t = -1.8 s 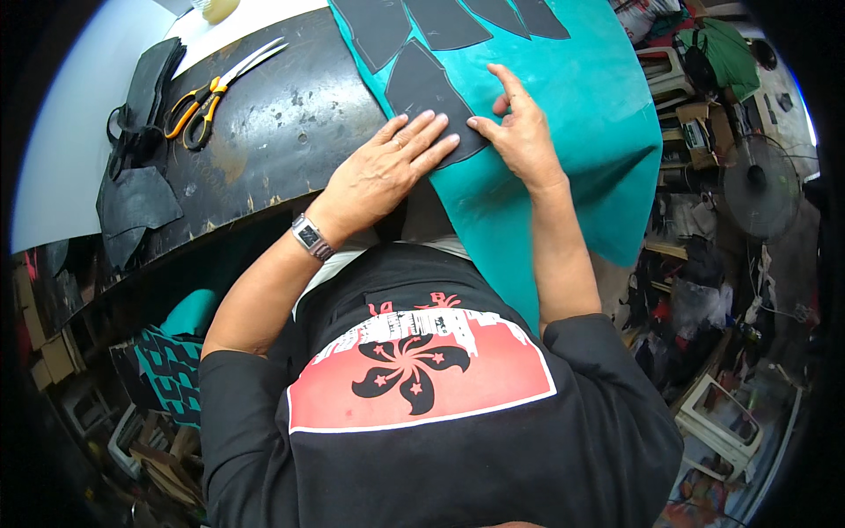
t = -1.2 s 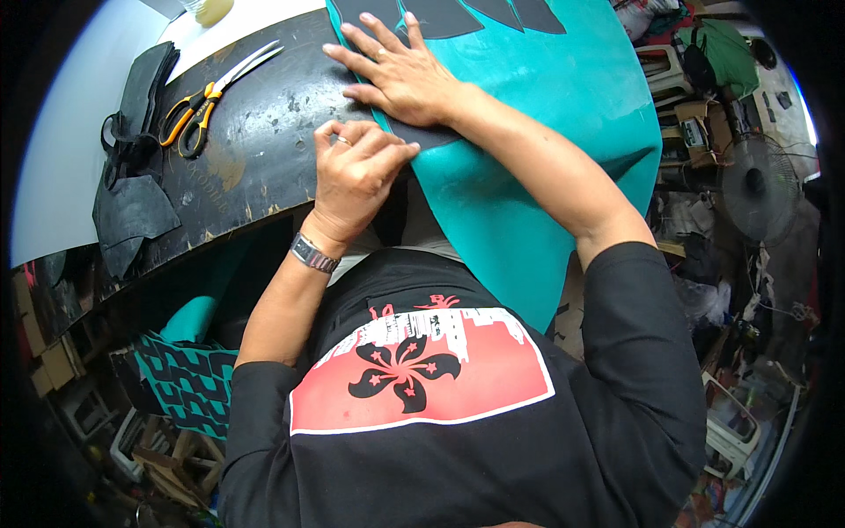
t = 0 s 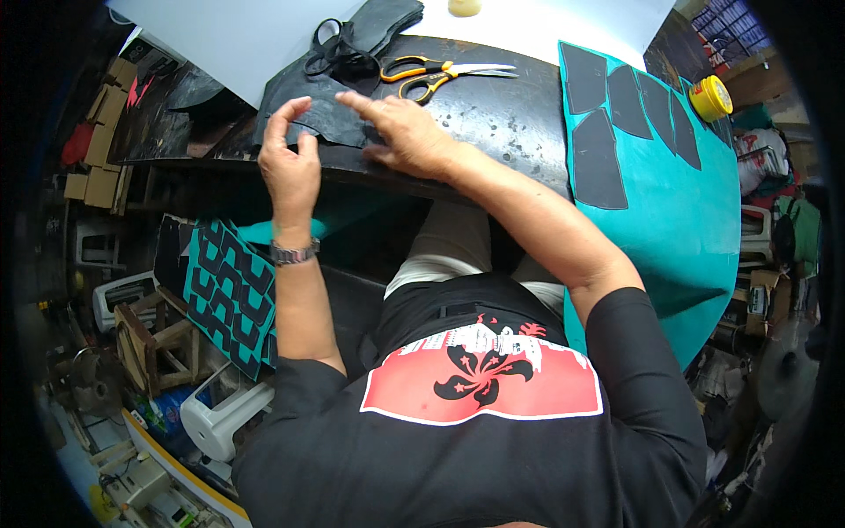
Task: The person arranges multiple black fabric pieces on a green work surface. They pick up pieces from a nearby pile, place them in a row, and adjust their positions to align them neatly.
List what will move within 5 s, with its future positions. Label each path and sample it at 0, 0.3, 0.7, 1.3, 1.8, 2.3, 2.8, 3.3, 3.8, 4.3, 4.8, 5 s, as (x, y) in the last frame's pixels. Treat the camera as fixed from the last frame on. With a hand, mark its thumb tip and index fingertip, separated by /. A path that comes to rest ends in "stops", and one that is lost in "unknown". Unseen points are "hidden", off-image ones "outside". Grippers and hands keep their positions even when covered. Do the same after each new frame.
black fabric piece with pointed tail: (321, 112) (318, 112) (421, 164) (640, 193) (640, 181) (638, 183) (637, 183) (643, 185) (645, 187) (644, 189) (648, 191) (651, 194)
left hand: (301, 133)/(305, 99) (305, 140)/(312, 102) (400, 150)/(411, 136) (635, 164)/(635, 145) (615, 134)/(624, 117) (609, 138)/(616, 107) (608, 135)/(614, 108) (603, 150)/(608, 139) (604, 180)/(616, 166) unknown
right hand: (370, 149)/(344, 99) (349, 143)/(316, 110) (496, 156)/(487, 102) (657, 220)/(677, 199) (658, 214)/(674, 199) (652, 216)/(668, 202) (652, 219)/(666, 204) (653, 217)/(667, 202) (652, 220)/(668, 203) (651, 219)/(666, 201) (654, 225)/(669, 204) (652, 226)/(669, 207)

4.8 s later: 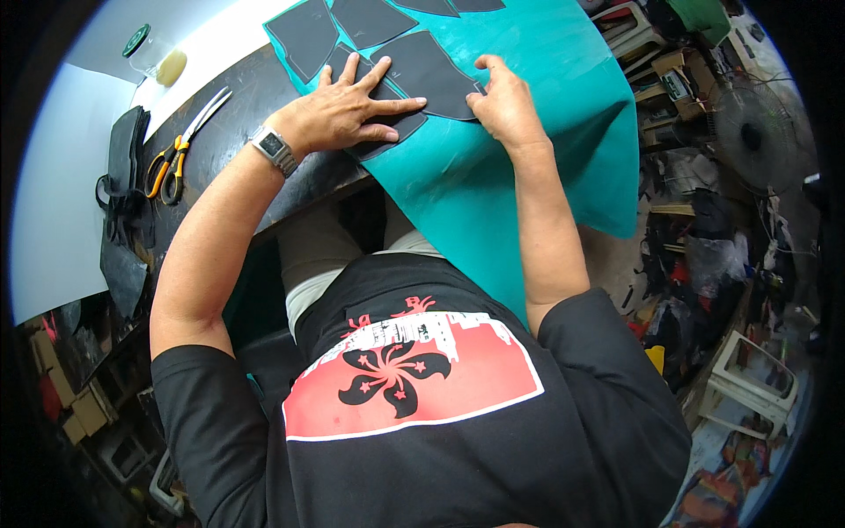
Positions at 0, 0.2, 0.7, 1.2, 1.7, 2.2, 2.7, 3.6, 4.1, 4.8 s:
black fabric piece with pointed tail: (425, 74) (429, 74) (322, 110) stops
black fabric piece with curved edge: hidden hidden hidden hidden hidden hidden hidden (120, 269) (123, 269) (229, 92)
large teal leather sheet: (544, 116) (544, 116) (544, 116) (519, 111) (497, 96) (481, 106) (435, 88) (470, 127) stops
left hand: (400, 141)/(420, 101) (402, 144)/(420, 103) (419, 163)/(414, 102) (417, 170)/(415, 111) (386, 177)/(420, 133) (325, 194)/(364, 159) (341, 230)/(344, 163) (141, 275)/(130, 269) (138, 282)/(107, 273) (140, 279)/(118, 267)
right hand: (478, 95)/(482, 63) (476, 98)/(485, 65) (382, 129)/(373, 76) (427, 126)/(431, 75) (404, 90)/(408, 46) (350, 116)/(356, 64) (324, 107)/(318, 51) (203, 274)/(183, 269) (139, 279)/(130, 273) (268, 35)/(265, 15)

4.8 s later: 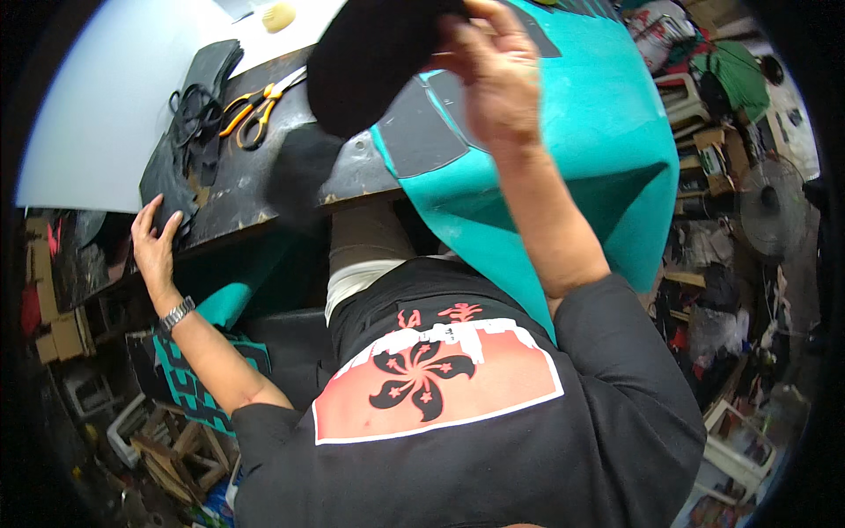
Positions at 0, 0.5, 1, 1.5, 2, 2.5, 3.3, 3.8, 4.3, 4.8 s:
black fabric piece with curved edge: (376, 55) (464, 45) (549, 56) (558, 47) (550, 105) (536, 110) (530, 104) (527, 103) stops
flared black fabric piece: (301, 172) (418, 178) (119, 166) (143, 184) stops
left hand: (177, 214)/(156, 195) (412, 167)/(386, 108) (117, 181)/(105, 166) (424, 110)/(429, 91) (498, 65)/(492, 59) (490, 67)/(480, 61) (480, 55)/(470, 52) (480, 54)/(471, 53) (479, 54)/(470, 52) (478, 52)/(468, 34)
right hand: (439, 22)/(435, 3) (534, 45)/(537, 18) (595, 72)/(623, 49) (577, 79)/(594, 53) (564, 123)/(586, 108) (554, 132)/(583, 110) (549, 127)/(569, 107) (547, 125)/(567, 105) (545, 125)/(565, 105) (541, 125)/(561, 98)

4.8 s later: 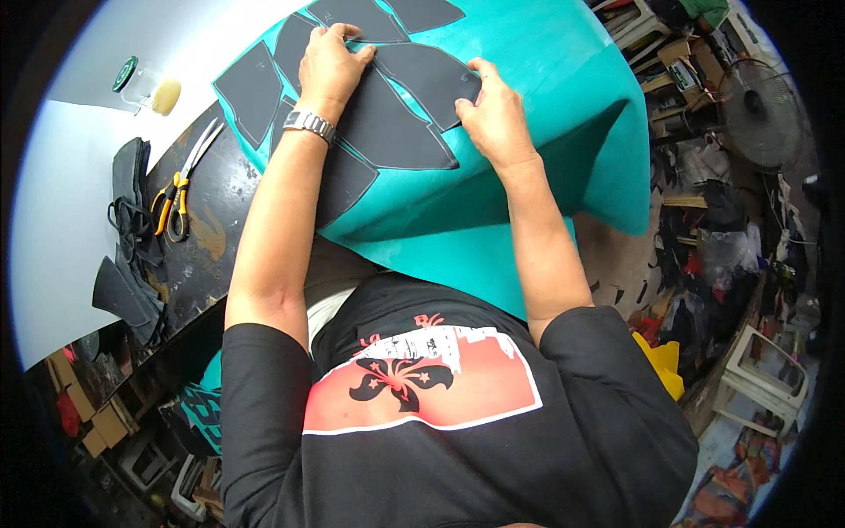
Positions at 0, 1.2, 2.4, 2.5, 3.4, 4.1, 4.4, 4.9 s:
black fabric piece with curved edge: (430, 79) (454, 90) stops
tapered black fabric piece: hidden hidden (163, 113) (191, 96) (486, 62) stops
left hand: (368, 45)/(352, 29) (193, 212)/(179, 201) (139, 213)/(132, 210) (136, 213)/(128, 211) (449, 33)/outside (420, 67)/(423, 47) (435, 78)/(433, 44) (443, 83)/(437, 45)
right hand: (459, 101)/(475, 62) (217, 125)/(188, 101) (144, 68)/(147, 20) (178, 34)/outside (514, 71)/(531, 35) (516, 67)/(531, 35) (513, 69)/(526, 38) (511, 68)/(525, 39)

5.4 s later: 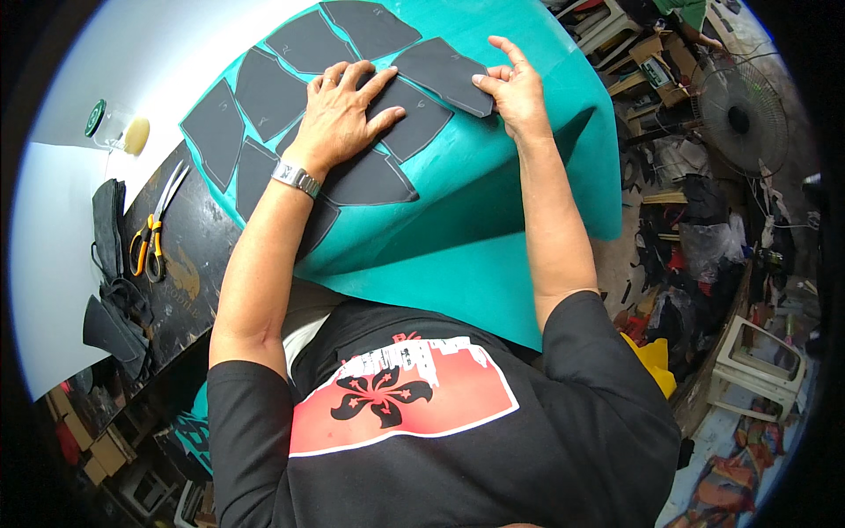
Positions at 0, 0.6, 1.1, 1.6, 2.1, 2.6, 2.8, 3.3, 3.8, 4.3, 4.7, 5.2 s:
tapered black fabric piece: (444, 75) (499, 27) (445, 74) (481, 46) (450, 72) (445, 75) (446, 74) (448, 77) (451, 76) (454, 80) (452, 76) (449, 66)
left hand: (400, 111)/(391, 69) (401, 108)/(384, 66) (403, 110)/(388, 71) (423, 97)/(419, 69) (387, 62)/(391, 54) (397, 60)/(386, 57) (398, 61)/(387, 58) (403, 64)/(389, 59) (405, 67)/(413, 47) (433, 88)/(422, 52) (436, 88)/(420, 49) (438, 97)/(404, 43)
right hand: (471, 79)/(487, 39) (515, 19)/outside (479, 69)/(494, 29) (511, 62)/(538, 28) (479, 75)/(501, 36) (477, 77)/(499, 39) (476, 80)/(500, 41) (475, 81)/(496, 43) (474, 81)/(497, 41) (467, 93)/(497, 41) (466, 80)/(499, 38) (468, 58)/(486, 13)

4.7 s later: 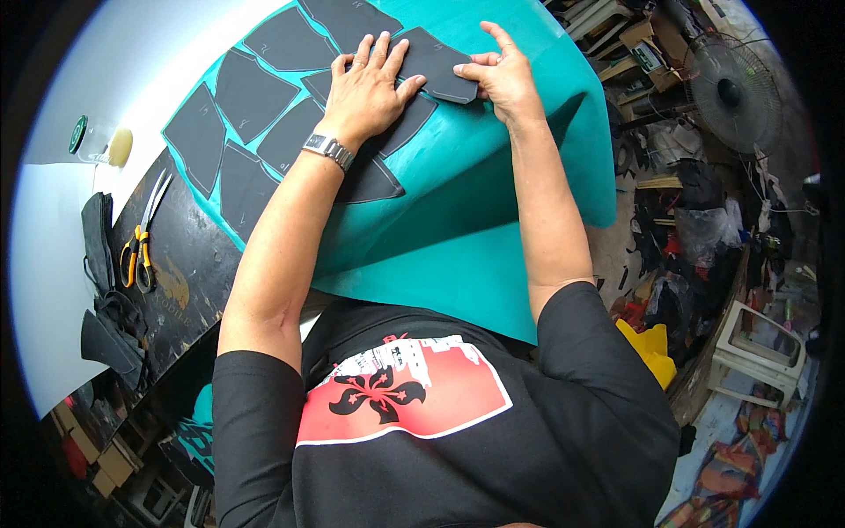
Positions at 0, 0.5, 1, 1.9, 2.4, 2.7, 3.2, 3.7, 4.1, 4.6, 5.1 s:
tapered black fabric piece: (436, 66) (432, 56) (432, 59) (439, 80) (399, 75) (422, 96) (699, 43) (471, 119) (477, 79) (469, 85) (447, 10)
left hand: (419, 78)/(402, 39) (422, 88)/(384, 35) (431, 107)/(384, 44) (421, 102)/(372, 43) (399, 105)/(392, 40) (410, 119)/(387, 38) (415, 121)/(394, 41) (444, 132)/(445, 87) (376, 64)/(375, 36) (378, 77)/(375, 59) (405, 94)/(390, 54)
right hand: (450, 69)/(483, 25) (451, 47)/outside (457, 48)/outside (461, 65)/(486, 22) (402, 86)/(362, 54) (450, 76)/(442, 19) unknown

